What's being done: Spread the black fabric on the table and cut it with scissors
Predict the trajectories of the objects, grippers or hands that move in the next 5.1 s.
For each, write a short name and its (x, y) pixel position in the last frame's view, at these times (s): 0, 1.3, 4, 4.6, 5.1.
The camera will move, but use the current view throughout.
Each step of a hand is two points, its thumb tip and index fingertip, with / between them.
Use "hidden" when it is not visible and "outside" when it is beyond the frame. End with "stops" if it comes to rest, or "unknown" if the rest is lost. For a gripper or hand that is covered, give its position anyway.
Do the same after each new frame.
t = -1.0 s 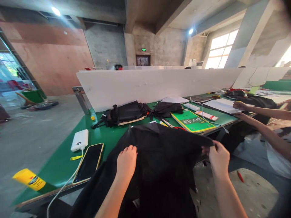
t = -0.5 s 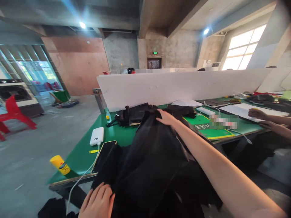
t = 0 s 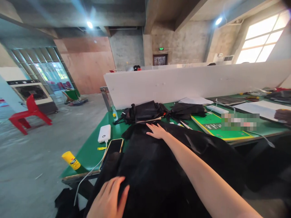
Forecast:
large black fabric sheet: (155, 173) (164, 174) (147, 128) (146, 151) (146, 168)
right hand: (148, 133)/(147, 124) (202, 201)/(205, 184) unknown

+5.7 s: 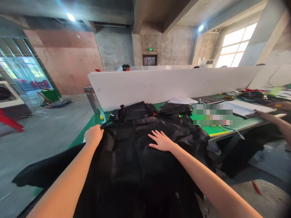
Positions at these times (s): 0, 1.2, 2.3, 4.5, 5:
large black fabric sheet: (134, 167) (133, 173) (139, 174) (135, 172) (135, 171)
left hand: (103, 128)/(101, 126) (132, 153)/(135, 142) (137, 160)/(137, 145) (145, 146)/(143, 139) (143, 148)/(141, 140)
right hand: (150, 145)/(149, 134) (151, 139)/(154, 131) (150, 135)/(150, 128) unknown

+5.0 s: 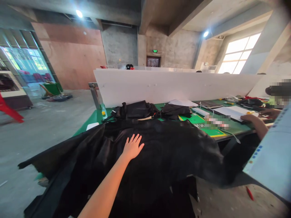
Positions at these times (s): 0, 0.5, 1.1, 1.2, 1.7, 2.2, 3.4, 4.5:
large black fabric sheet: (134, 165) (121, 169) (123, 165) (124, 166) (116, 169) hidden (113, 167) (111, 159)
white book with blue label: hidden (165, 161) (167, 148) (167, 144) (162, 148) (161, 141) (162, 146) (163, 144)
left hand: (144, 144)/(142, 136) (129, 154)/(129, 144) (135, 146)/(133, 138) (138, 144)/(136, 137) (131, 147)/(130, 140) unknown

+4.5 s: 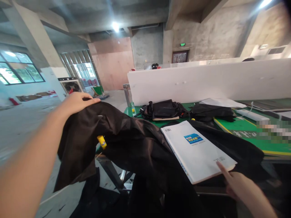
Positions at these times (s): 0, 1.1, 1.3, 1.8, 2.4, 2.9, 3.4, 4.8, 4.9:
large black fabric sheet: (143, 151) (142, 160) (142, 160) (142, 154) (141, 155) (140, 160) (140, 160) (148, 160) (148, 160)
left hand: (100, 100)/(93, 100) (95, 104)/(93, 105) (93, 104)/(90, 105) (102, 110)/(101, 113) (138, 124)/(135, 127) (130, 133)/(129, 137) (133, 137)/(132, 139) (159, 142)/(160, 138) (161, 142)/(162, 139)
right hand: (218, 163)/(227, 172) (136, 124)/(140, 127) (133, 126)/(137, 128) (140, 119)/(140, 122) (137, 116)/(143, 124) (130, 122)/(134, 129) (125, 130)/(132, 133) (227, 160)/(236, 169) (225, 163)/(232, 173)

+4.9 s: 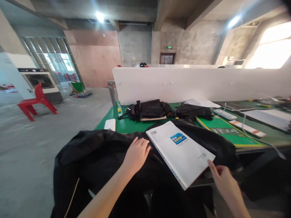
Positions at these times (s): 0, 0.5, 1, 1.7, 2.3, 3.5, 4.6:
large black fabric sheet: (134, 167) (136, 164) (142, 159) (135, 163) (133, 160) (138, 160) (146, 154)
white book with blue label: (179, 150) (181, 150) (175, 154) (168, 159) (170, 158) (180, 148) (182, 152)
left hand: (148, 146)/(149, 142) (148, 144)/(148, 138) (156, 142)/(156, 131) (149, 136)/(146, 127) (149, 136)/(145, 127) (140, 138)/(138, 133) (154, 167)/(171, 157)
right hand: (207, 160)/(213, 169) (197, 160)/(197, 168) unknown

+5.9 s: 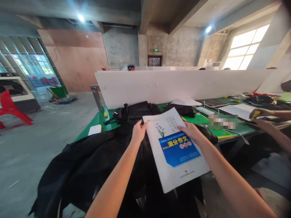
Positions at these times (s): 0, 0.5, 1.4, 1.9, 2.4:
large black fabric sheet: (121, 163) (127, 162) (131, 161) (126, 163) (126, 166)
white book with blue label: (175, 148) (170, 148) (164, 146) (165, 147) (165, 140)
left hand: (147, 122)/(145, 119) (137, 139)/(136, 133) (134, 135)/(134, 128) (153, 185)/(158, 183) (152, 175)/(155, 175)
right hand: (178, 127)/(178, 126) (173, 133)/(174, 134) (175, 128)/(177, 124) (176, 171)/(171, 169) (171, 153)/(171, 151)

